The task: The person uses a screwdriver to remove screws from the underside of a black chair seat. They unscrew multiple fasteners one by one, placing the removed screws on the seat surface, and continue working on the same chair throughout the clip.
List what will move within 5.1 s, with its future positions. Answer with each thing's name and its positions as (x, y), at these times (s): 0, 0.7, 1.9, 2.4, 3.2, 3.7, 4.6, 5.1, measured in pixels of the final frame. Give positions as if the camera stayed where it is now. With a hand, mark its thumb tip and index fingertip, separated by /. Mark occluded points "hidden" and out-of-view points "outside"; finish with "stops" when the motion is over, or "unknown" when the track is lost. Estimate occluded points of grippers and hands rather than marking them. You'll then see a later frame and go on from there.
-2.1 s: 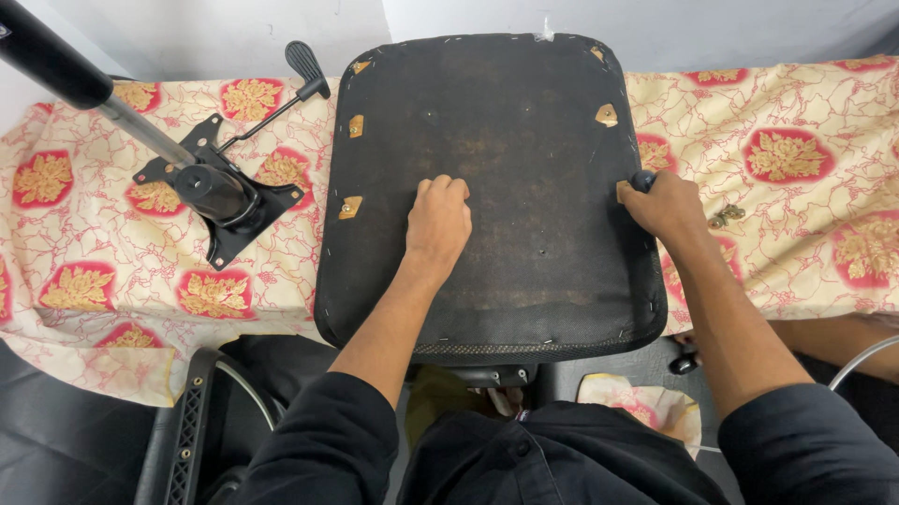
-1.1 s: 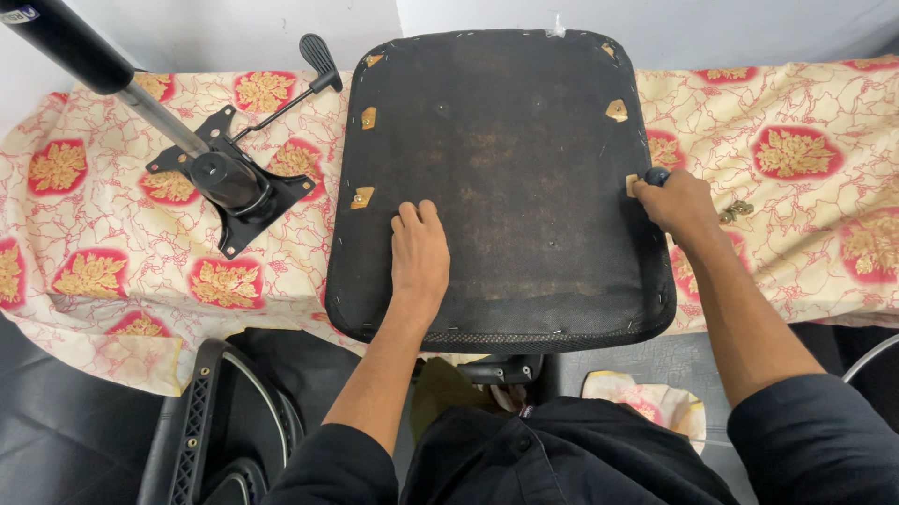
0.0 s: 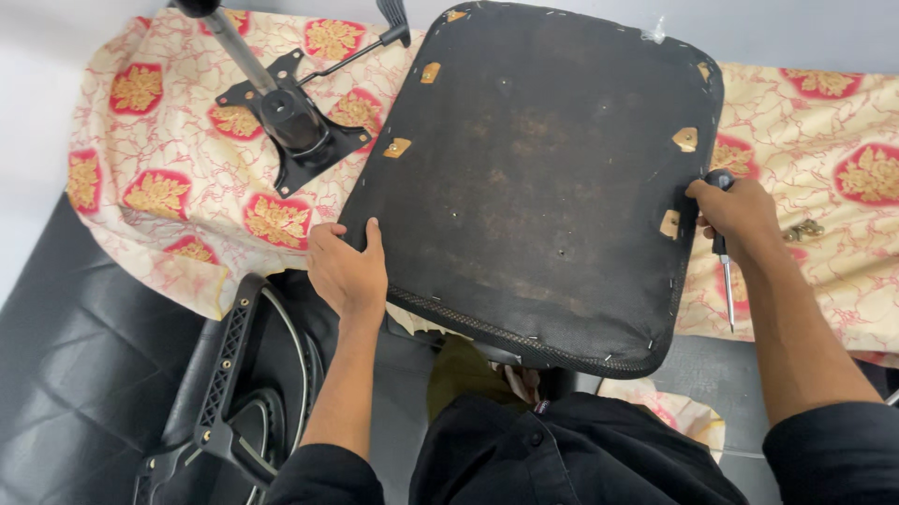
black chair seat: (537, 185) (540, 183) (557, 161) (547, 154) (551, 154) (549, 155) (560, 150) (550, 152)
black-handled screwdriver: (721, 224) (728, 228) (788, 170) (787, 216) (771, 186) (752, 227) (671, 252) (638, 234)
left hand: (373, 222)/(340, 230) (381, 202)/(326, 217) (432, 205)/(404, 220) (411, 157)/(393, 156) (405, 179)/(377, 183) (435, 178)/(403, 159) (580, 274)/(562, 240) (616, 259)/(608, 247)
right hand: (691, 189)/(699, 210) (699, 189)/(702, 201) (759, 126)/(768, 143) (757, 176)/(767, 207) (747, 190)/(763, 215) (730, 233)/(757, 246) (644, 261)/(649, 247) (615, 245)/(640, 239)

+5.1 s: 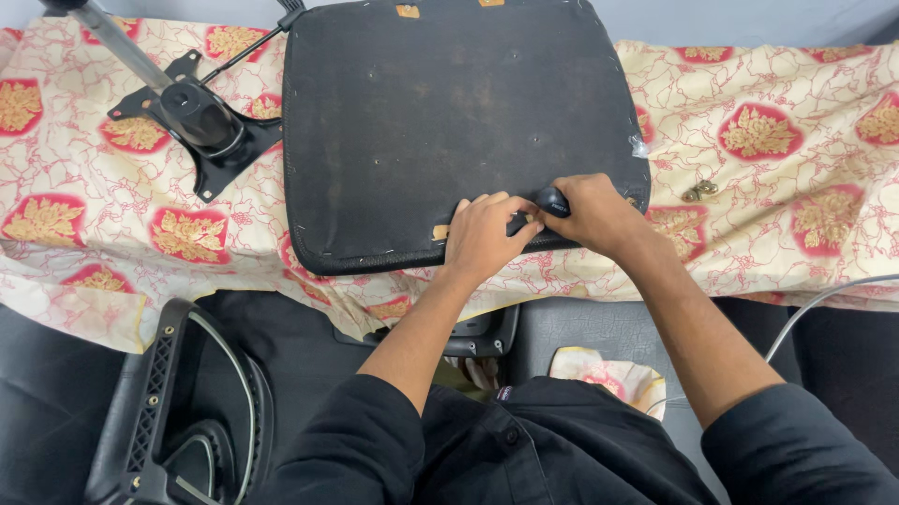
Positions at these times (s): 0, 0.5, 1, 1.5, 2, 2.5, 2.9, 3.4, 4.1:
black-handled screwdriver: (556, 202) (564, 203) (572, 208) (569, 208) (564, 211) (574, 210) (572, 207) (576, 210) (486, 203)
left hand: (540, 228)/(532, 218) (539, 230)/(529, 214) (543, 216)/(538, 212) (544, 215)/(539, 213) (541, 216)/(539, 212) (540, 216)/(540, 210) (542, 216)/(539, 211) (536, 218)/(537, 208) (441, 180)/(464, 179)
right hand: (537, 215)/(559, 207) (538, 216)/(559, 205) (551, 218)/(549, 193) (553, 217)/(552, 201) (546, 217)/(557, 209) (546, 219)/(550, 199) (539, 216)/(560, 204) (542, 218)/(560, 197) (459, 214)/(465, 192)

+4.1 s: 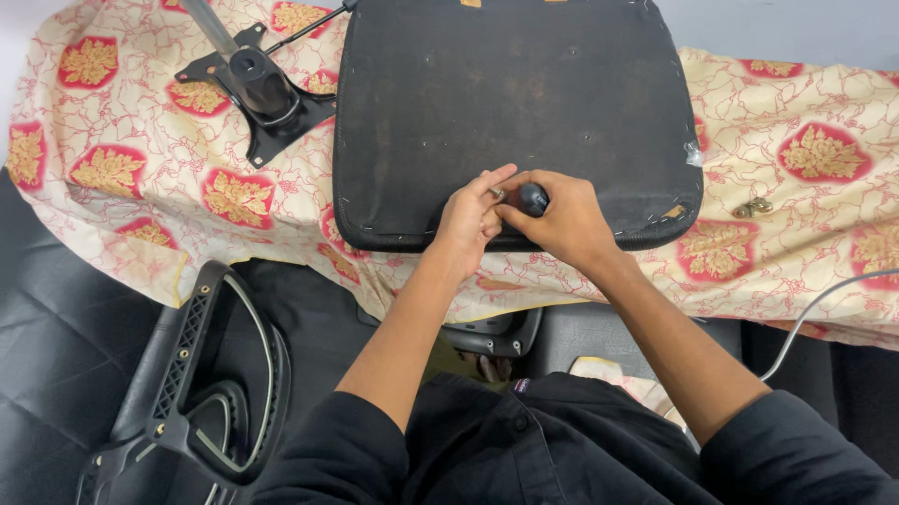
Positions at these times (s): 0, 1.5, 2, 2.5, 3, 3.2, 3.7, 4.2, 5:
black-handled screwdriver: (534, 199) (509, 212) (513, 213) (512, 212) (596, 181) (689, 200) (754, 235) (740, 221) (727, 223)
small metal screw: (497, 194) (488, 211) (492, 213) (494, 211) (503, 217) stops
small metal screw: hidden hidden hidden hidden (559, 165) (647, 179) (719, 208) (704, 214) hidden
left hand: (489, 172)/(511, 174) (490, 225)/(486, 216) (492, 226)/(488, 217) (492, 229)/(487, 213) (541, 144)/(564, 134) (632, 156)/(648, 145) (690, 204)/(700, 195) (691, 234)/(688, 204) (686, 237)/(693, 211)
right hand: (505, 206)/(513, 186) (487, 221)/(501, 211) (487, 224)/(498, 205) (485, 221)/(505, 207) (556, 186)/(574, 159) (643, 188)/(662, 164) (714, 221)/(724, 209) (715, 215)/(727, 203) (706, 219)/(715, 210)

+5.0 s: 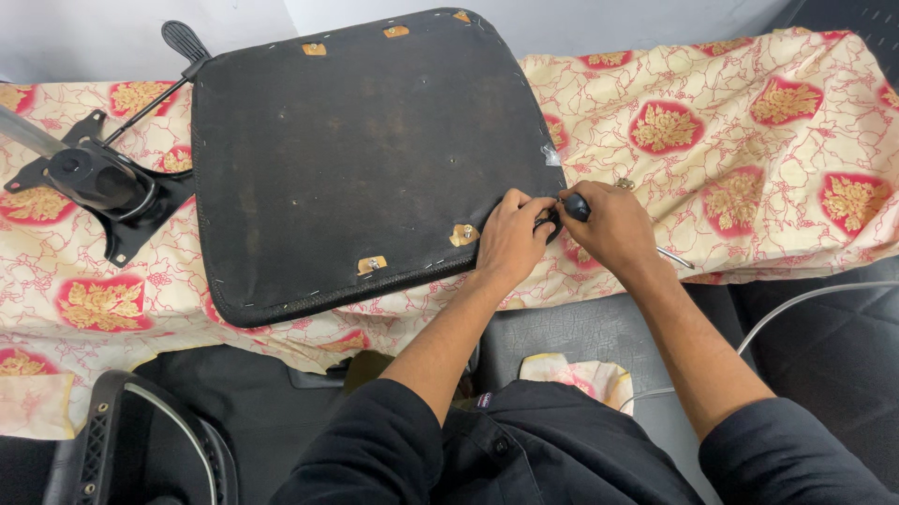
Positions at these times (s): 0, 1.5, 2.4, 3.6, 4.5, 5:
black-handled screwdriver: (577, 208) (577, 202) (579, 197) (372, 179) (347, 197) (337, 218)
left hand: (552, 227)/(551, 202) (552, 228)/(549, 201) (554, 240)/(546, 199) (386, 258)/(375, 243) (390, 260)/(380, 246) (389, 262)/(378, 258)
right hand: (559, 208)/(565, 198) (552, 205)/(563, 193) (547, 204)/(571, 194) (368, 155)/(382, 122) (339, 175)/(336, 136) (321, 206)/(343, 165)

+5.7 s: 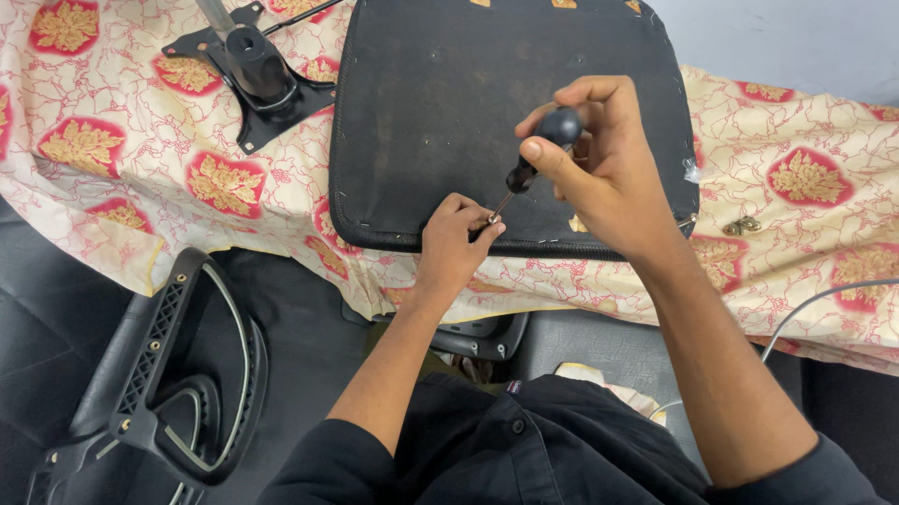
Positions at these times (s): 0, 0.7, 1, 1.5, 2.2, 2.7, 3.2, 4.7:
right hand: (534, 142)/(557, 99) (551, 143)/(547, 99) (535, 154)/(559, 118) (534, 144)/(547, 104) (533, 150)/(556, 100) (535, 152)/(554, 114) (533, 155)/(546, 122) (554, 138)/(552, 96)

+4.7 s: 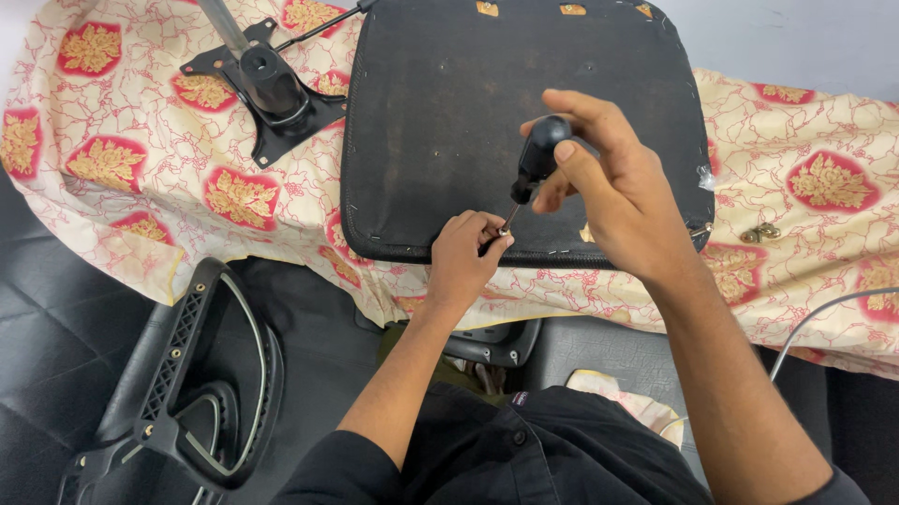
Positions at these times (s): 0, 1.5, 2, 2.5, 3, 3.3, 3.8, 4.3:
right hand: (559, 153)/(557, 111) (540, 161)/(567, 123) (542, 157)/(579, 123) (541, 171)/(563, 130) (542, 168)/(552, 116) (529, 171)/(567, 130) (560, 152)/(547, 109) (542, 160)/(574, 122)

